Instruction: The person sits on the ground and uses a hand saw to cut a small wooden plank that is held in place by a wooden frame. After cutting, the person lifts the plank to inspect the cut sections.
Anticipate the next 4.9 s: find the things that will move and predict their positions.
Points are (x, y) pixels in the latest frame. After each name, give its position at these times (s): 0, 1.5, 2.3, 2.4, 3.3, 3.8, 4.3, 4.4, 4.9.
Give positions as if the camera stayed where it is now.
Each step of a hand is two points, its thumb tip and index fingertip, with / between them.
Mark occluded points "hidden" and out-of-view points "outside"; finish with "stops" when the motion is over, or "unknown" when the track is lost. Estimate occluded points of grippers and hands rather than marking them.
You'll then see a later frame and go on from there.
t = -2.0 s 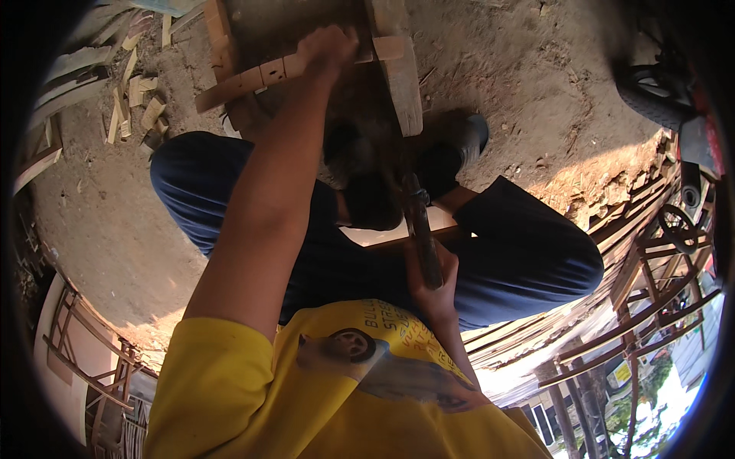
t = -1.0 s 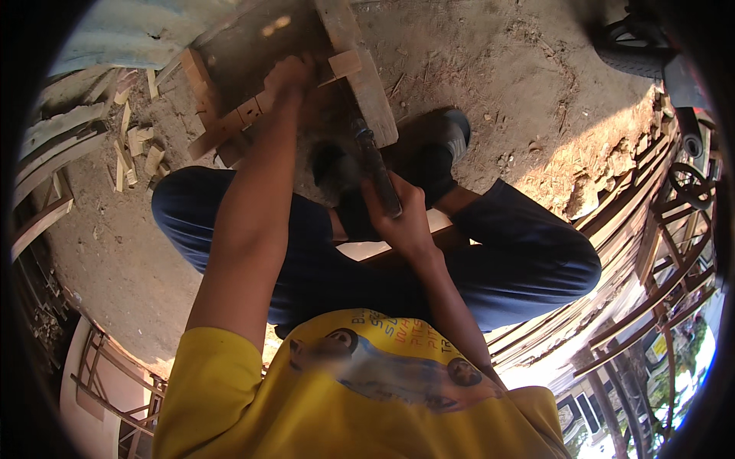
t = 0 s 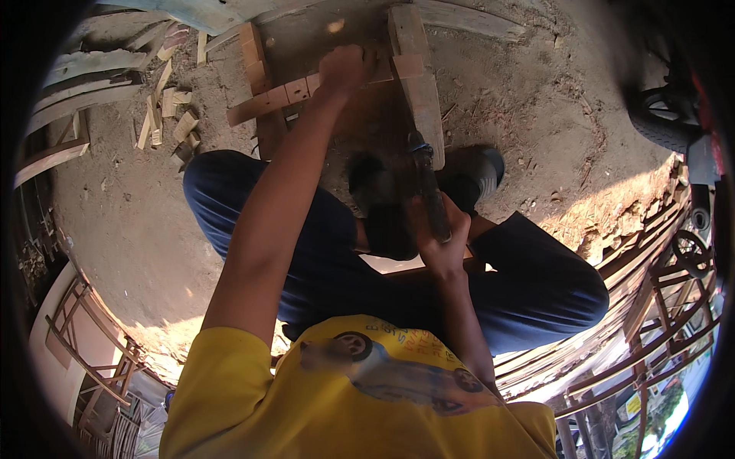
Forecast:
left hand: (367, 47)/(356, 55) (283, 145)/(261, 153) (235, 144)/(234, 141) (253, 178)/(249, 170) (295, 150)/(280, 148) (296, 151)/(265, 151) (309, 142)/(296, 140) (313, 139)/(295, 137) (315, 151)/(275, 149)
right hand: (417, 199)/(417, 205) (419, 190)/(419, 193) (421, 190)/(422, 202) (421, 190)/(422, 200) (428, 184)/(428, 184) (424, 185)/(426, 195) (426, 187)/(424, 185) (426, 186)/(424, 183) (420, 189)/(419, 188)

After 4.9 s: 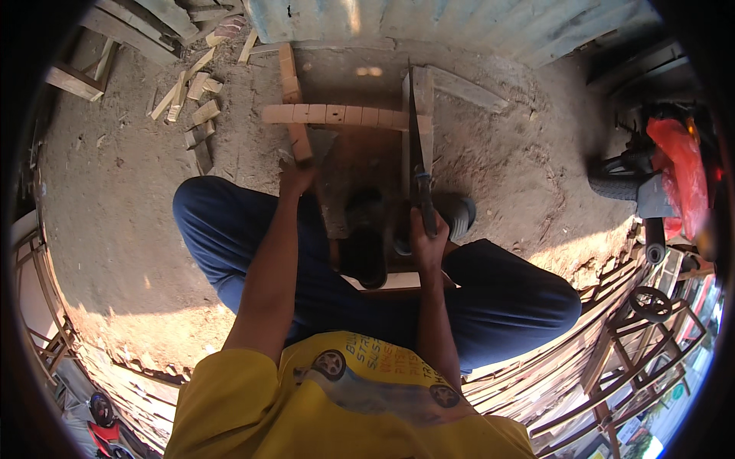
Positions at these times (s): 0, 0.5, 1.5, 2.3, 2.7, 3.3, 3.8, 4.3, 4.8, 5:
reddish wooden support beam: (294, 101) (290, 102) (297, 101) (305, 100) (305, 100) (298, 98) (299, 98) (309, 98) stops
left hand: (318, 173)/(281, 163) (350, 146)/(343, 133) (330, 158)/(333, 144) (346, 185)/(348, 176) (308, 128)/(297, 102) (296, 157)/(271, 148) (300, 158)/(282, 160) (366, 127)/(371, 98) (366, 136)/(368, 114) (379, 137)/(381, 111)

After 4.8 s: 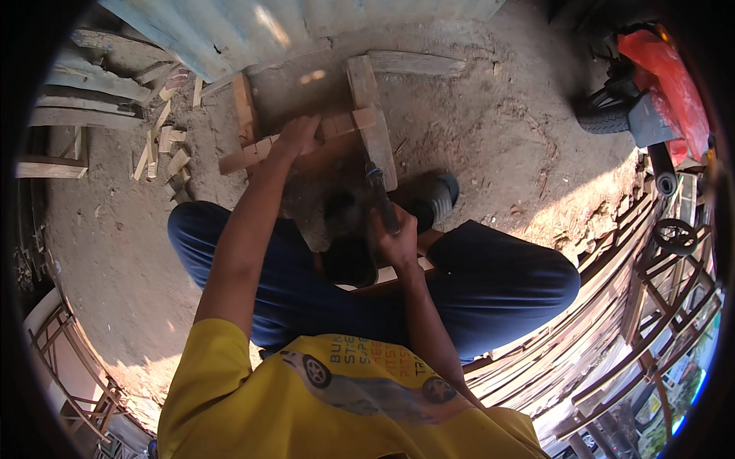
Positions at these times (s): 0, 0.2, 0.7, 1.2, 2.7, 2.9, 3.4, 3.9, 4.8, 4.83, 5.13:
hand saw with dark handle: (371, 164) (372, 164) (366, 161) (370, 151) (400, 249) (389, 221) (386, 228) (405, 247) (388, 241) (394, 247) (385, 204)
left hand: (322, 140)/(318, 118) (333, 137)/(329, 112) (349, 135)/(340, 120) (351, 136)/(345, 117) (346, 134)/(337, 117) (349, 135)/(338, 118) (345, 135)/(335, 116) (349, 135)/(336, 116) (334, 114)/(324, 127) stops
right hand: (376, 209)/(379, 215) (376, 210)/(379, 214) (368, 208)/(371, 214) (376, 199)/(380, 208) (406, 310)/(409, 312) (396, 290)/(398, 292) (390, 286)/(393, 296) (408, 303)/(411, 312) (396, 299)/(394, 298) (400, 303)/(399, 303) (393, 270)/(391, 270)

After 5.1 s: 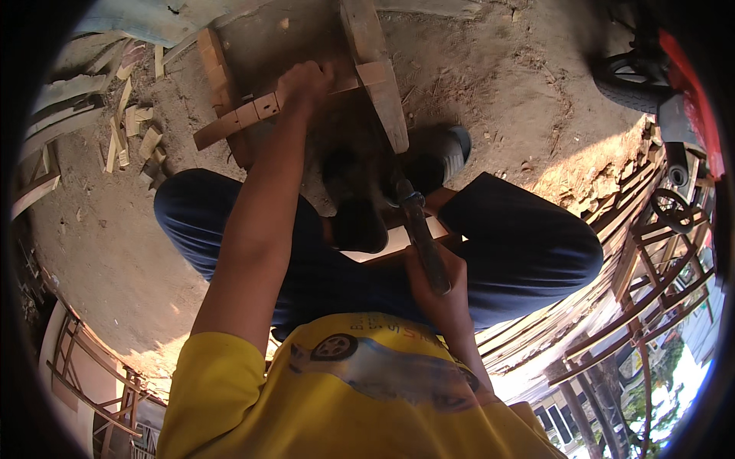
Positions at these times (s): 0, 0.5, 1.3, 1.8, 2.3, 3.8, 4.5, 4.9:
hand saw with dark handle: (402, 184) (427, 243) (407, 219) (400, 212) (421, 241) (427, 263) (420, 262) (416, 264)
right hand: (415, 262)/(411, 260) (430, 300)/(432, 306) (415, 290)/(413, 288) (408, 284)/(405, 280) (422, 293)/(423, 302) (425, 318)/(424, 318) (420, 314)/(419, 316) (426, 317)/(426, 321)

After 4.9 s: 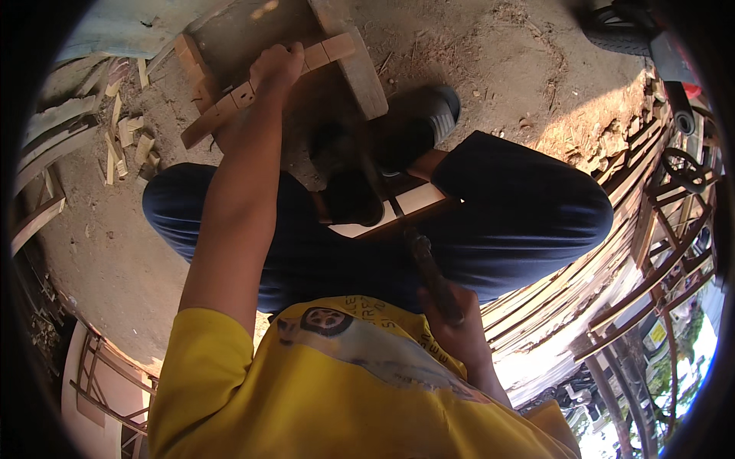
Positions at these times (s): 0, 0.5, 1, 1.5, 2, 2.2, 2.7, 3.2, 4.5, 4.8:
hand saw with dark handle: (405, 225) (459, 235) (403, 100) (364, 94) (353, 106) (383, 167) (370, 151) (393, 198) (388, 170) (377, 171)
left hand: (297, 43)/(286, 57) (297, 43)/(285, 58) (321, 69)/(305, 44) (323, 63)/(308, 48) (322, 58)/(316, 47) (319, 63)/(311, 50) (323, 63)/(311, 52) (320, 62)/(309, 54) (321, 69)/(311, 43) (322, 70)/(310, 42)
right hand: (422, 284)/(423, 289) (486, 308)/(488, 305) (416, 170)/(415, 175) (377, 153)/(380, 163) (369, 176)/(373, 186) (390, 231)/(393, 238) (387, 241)/(389, 250) (398, 262)/(401, 267) (404, 235)/(409, 241) (389, 239)/(394, 244)

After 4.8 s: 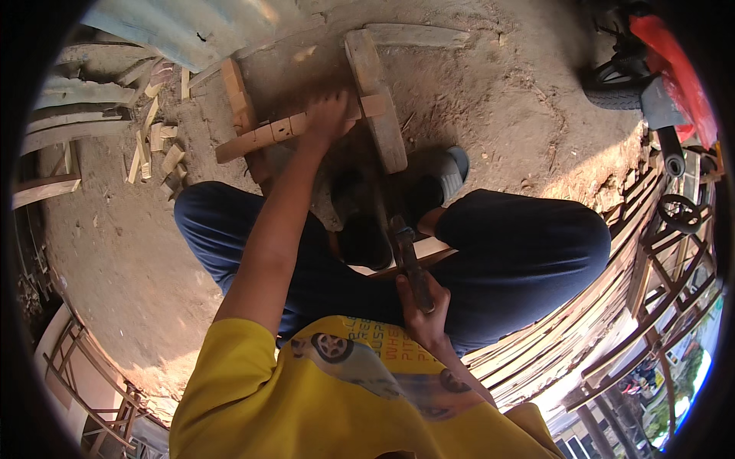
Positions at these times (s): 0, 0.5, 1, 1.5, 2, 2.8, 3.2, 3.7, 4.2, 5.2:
hand saw with dark handle: (396, 218) (402, 187) (374, 135) (380, 168) (407, 241) (407, 242) (394, 216) (418, 252) (394, 205) (411, 252)
left hand: (349, 122)/(342, 94) (353, 108)/(346, 96) (344, 92)/(335, 101) (341, 93)/(334, 103) (339, 92)/(332, 99) (338, 89)/(331, 96) (339, 92)/(332, 99) stops
right hand: (402, 277)/(405, 283) (399, 256)/(403, 264) (381, 185)/(384, 195) (381, 223)/(385, 233) (410, 298)/(413, 307) (406, 304)/(410, 312) (401, 291)/(404, 296) (422, 305)/(425, 316) (402, 277)/(405, 284) (411, 304)/(411, 303)

